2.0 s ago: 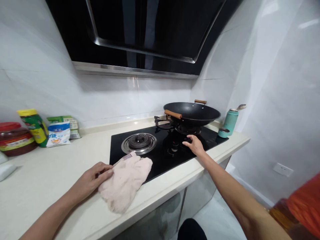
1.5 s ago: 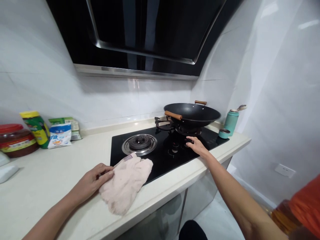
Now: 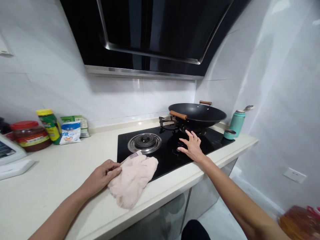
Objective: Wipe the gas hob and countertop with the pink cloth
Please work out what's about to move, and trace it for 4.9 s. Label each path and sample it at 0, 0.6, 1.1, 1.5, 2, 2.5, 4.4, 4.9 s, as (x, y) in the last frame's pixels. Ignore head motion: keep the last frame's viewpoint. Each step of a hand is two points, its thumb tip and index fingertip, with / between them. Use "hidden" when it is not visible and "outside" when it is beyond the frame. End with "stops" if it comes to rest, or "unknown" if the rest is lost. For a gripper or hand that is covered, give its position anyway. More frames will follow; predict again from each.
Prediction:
pink cloth: (133, 179) (128, 183) (153, 158) (161, 141) (152, 132) (119, 147) (133, 179) (148, 174)
left hand: (121, 169)/(123, 168) (115, 164)/(117, 168) (114, 165)/(116, 169) (117, 169)/(120, 173) (118, 169)/(120, 169) (102, 158)/(105, 161) (106, 162)/(108, 168) (108, 162)/(110, 168)
right hand: (178, 148)/(179, 141) (116, 188)/(118, 166) (153, 157)/(154, 151) (161, 140)/(164, 137) (147, 132)/(150, 128) (109, 153)/(116, 143) (120, 189)/(124, 166) (147, 169)/(141, 165)

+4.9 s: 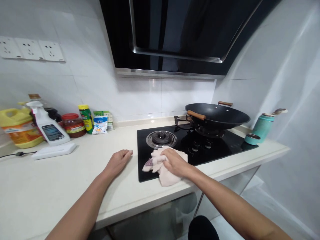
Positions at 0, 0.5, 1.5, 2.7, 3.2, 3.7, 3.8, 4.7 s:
pink cloth: (166, 167) (182, 139) (191, 164) (211, 142) (209, 142) (221, 149) (224, 151) (204, 167)
left hand: (133, 152)/(133, 157) (134, 153)/(133, 159) (140, 162)/(138, 163) (125, 187)/(123, 180) (123, 186)/(122, 181) (124, 185)/(122, 180) stops
right hand: (165, 162)/(160, 158) (177, 134)/(178, 132) (187, 164)/(186, 160) (206, 134)/(203, 138) (198, 141)/(202, 141) unknown

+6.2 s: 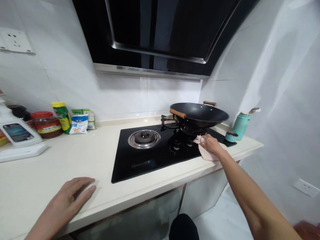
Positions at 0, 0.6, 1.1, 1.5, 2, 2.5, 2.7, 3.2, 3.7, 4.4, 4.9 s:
pink cloth: (207, 149) (200, 143) (188, 140) (176, 140) (175, 140) (174, 139) (172, 137) (153, 134) (136, 131) (117, 159) (145, 161)
left hand: (94, 189)/(94, 182) (93, 189)/(94, 183) (93, 190)/(93, 183) (94, 190)/(94, 183) (94, 189)/(93, 183) (94, 189)/(94, 184) (94, 191)/(94, 184) (93, 194)/(94, 183) (90, 195)/(93, 184) (92, 190)/(93, 184) (92, 189)/(93, 184)
right hand: (201, 143)/(201, 141) (194, 134)/(196, 133) (183, 132)/(185, 134) (176, 136)/(176, 138) (179, 137)/(175, 136) (184, 146)/(177, 138) (180, 142)/(176, 136) unknown

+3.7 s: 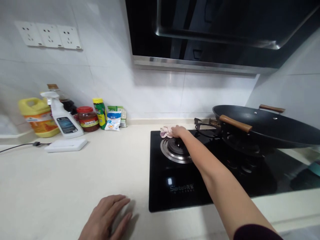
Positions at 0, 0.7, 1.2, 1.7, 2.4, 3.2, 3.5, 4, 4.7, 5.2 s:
pink cloth: (167, 133) (153, 170) (189, 183) (187, 189) (260, 189) (249, 179) (266, 205) (271, 178) (242, 205) (169, 229)
left hand: (127, 218)/(129, 202) (129, 214)/(128, 202) (130, 213)/(128, 200) (132, 213)/(130, 200) (130, 212)/(129, 198) (131, 214)/(129, 200) (131, 213)/(129, 200) (129, 210)/(128, 197) (131, 210)/(129, 196) (128, 209)/(127, 196)
right hand: (167, 136)/(172, 131) (151, 188)/(153, 167) (193, 195)/(194, 184) (189, 203)/(189, 189) (275, 183)/(269, 180) (236, 177)/(232, 166) (259, 199)/(244, 184) (260, 161)/(256, 154) (235, 190)/(235, 183) (158, 222)/(162, 201)

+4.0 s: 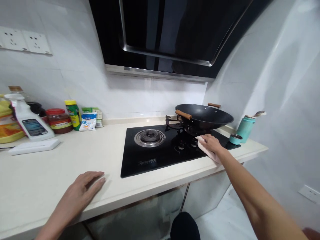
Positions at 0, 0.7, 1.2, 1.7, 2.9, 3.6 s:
pink cloth: (208, 149) (185, 165) (134, 185) (218, 163) (136, 177) (169, 140)
right hand: (202, 140)/(201, 136) (181, 157)/(183, 154) (126, 180)/(130, 170) (211, 151)/(214, 152) (130, 158)/(133, 160) (169, 139)/(173, 135)

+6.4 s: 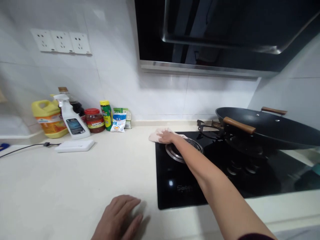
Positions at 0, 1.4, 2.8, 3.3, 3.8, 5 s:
pink cloth: (161, 137) (174, 182) (122, 203) (101, 204) (78, 206) (142, 141)
left hand: (138, 220)/(142, 205) (129, 204)/(130, 189) (132, 215)/(132, 192) unknown
right hand: (157, 141)/(156, 134) (200, 164)/(195, 163) (214, 189)/(208, 181) (212, 191)/(206, 181) (212, 192)/(206, 182) (216, 209)/(208, 187)

